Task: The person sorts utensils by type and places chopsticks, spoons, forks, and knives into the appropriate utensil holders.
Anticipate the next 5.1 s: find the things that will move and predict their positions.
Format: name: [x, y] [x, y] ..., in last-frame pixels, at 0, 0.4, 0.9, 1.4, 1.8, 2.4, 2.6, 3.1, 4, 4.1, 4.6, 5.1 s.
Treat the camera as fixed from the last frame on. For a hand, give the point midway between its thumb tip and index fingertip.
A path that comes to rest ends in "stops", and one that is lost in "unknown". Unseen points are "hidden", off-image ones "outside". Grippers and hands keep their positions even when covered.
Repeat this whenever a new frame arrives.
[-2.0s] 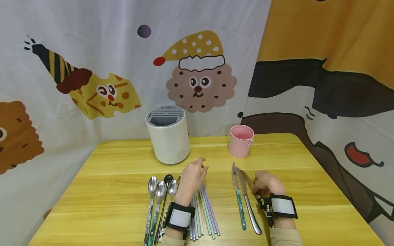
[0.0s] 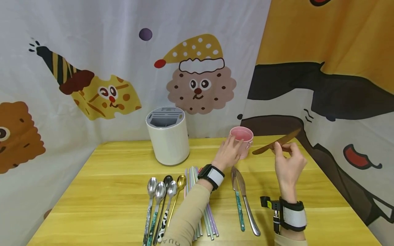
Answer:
gold table knife: [277, 142] [274, 139] [255, 134] [252, 133] [252, 134] [255, 138] stops
silver table knife: [247, 202] [247, 202] [247, 202] [247, 202] [247, 202] [247, 202] [247, 202] [247, 202] [246, 201] [246, 201] [248, 195] [257, 174]
right hand: [282, 145] [277, 140] [261, 135] [255, 136] [254, 137] [256, 140] [254, 145] [247, 172] [247, 196] [247, 196] [250, 188] [260, 171]

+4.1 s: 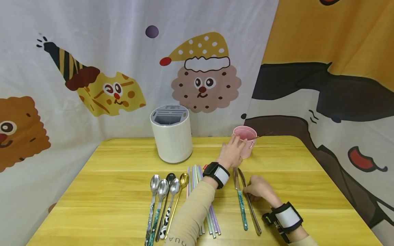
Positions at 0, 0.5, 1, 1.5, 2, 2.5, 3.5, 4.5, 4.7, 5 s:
silver table knife: [249, 201] [252, 195] [261, 174] [270, 148] [272, 139] [260, 139] [253, 138] [258, 136] stops
right hand: [250, 195] [253, 188] [264, 171] [273, 148] [276, 137] [264, 137] [254, 141] [252, 146] [249, 152] [246, 164]

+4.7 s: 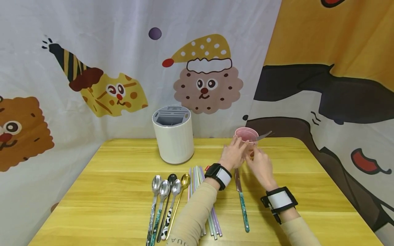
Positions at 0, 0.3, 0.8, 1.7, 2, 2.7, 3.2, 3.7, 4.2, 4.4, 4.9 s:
teal-handled knife: [242, 198] [242, 198] [242, 198] [245, 196] [251, 189] [260, 162] [271, 149] [279, 144] [277, 143] [272, 143] [260, 141]
right hand: [251, 153] [247, 165] [242, 187] [246, 187] [253, 180] [265, 157] [275, 147] [286, 141] [281, 140] [274, 142] [263, 139]

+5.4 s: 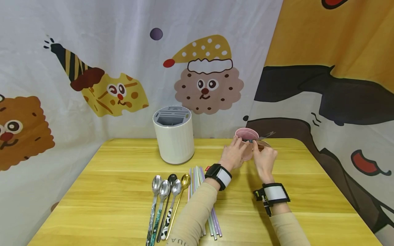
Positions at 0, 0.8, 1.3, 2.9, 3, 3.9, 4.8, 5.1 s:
spoon with gray marbled handle: [153, 208] [153, 208] [153, 208] [153, 208] [153, 208] [154, 203] [147, 191] [148, 176]
left hand: [249, 151] [249, 151] [246, 150] [155, 199] [156, 201] [155, 204] [148, 184] [148, 168]
right hand: [257, 142] [254, 146] [250, 153] [240, 158] [239, 159] [187, 129] [183, 129] [183, 129]

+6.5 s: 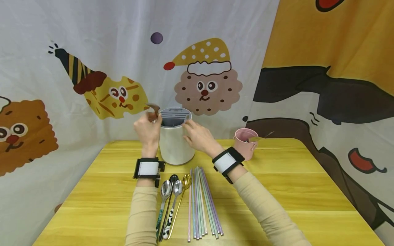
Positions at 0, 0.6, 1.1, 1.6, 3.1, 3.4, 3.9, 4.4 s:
spoon with gray marbled handle: [159, 119] [162, 122] [163, 122] [172, 122] stops
left hand: [159, 114] [163, 121] [163, 121] [160, 119] [158, 175] [163, 190] [166, 203] [165, 205]

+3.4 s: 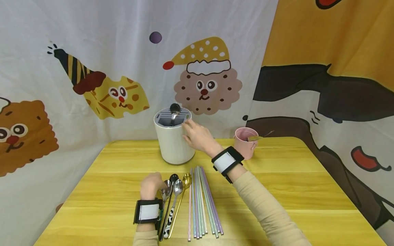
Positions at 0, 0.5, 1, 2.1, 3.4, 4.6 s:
spoon with teal handle: [163, 207] [163, 207] [164, 205] [157, 200] [155, 180] [159, 158]
left hand: [163, 189] [166, 203] [165, 205] [159, 189] [155, 166] [161, 150]

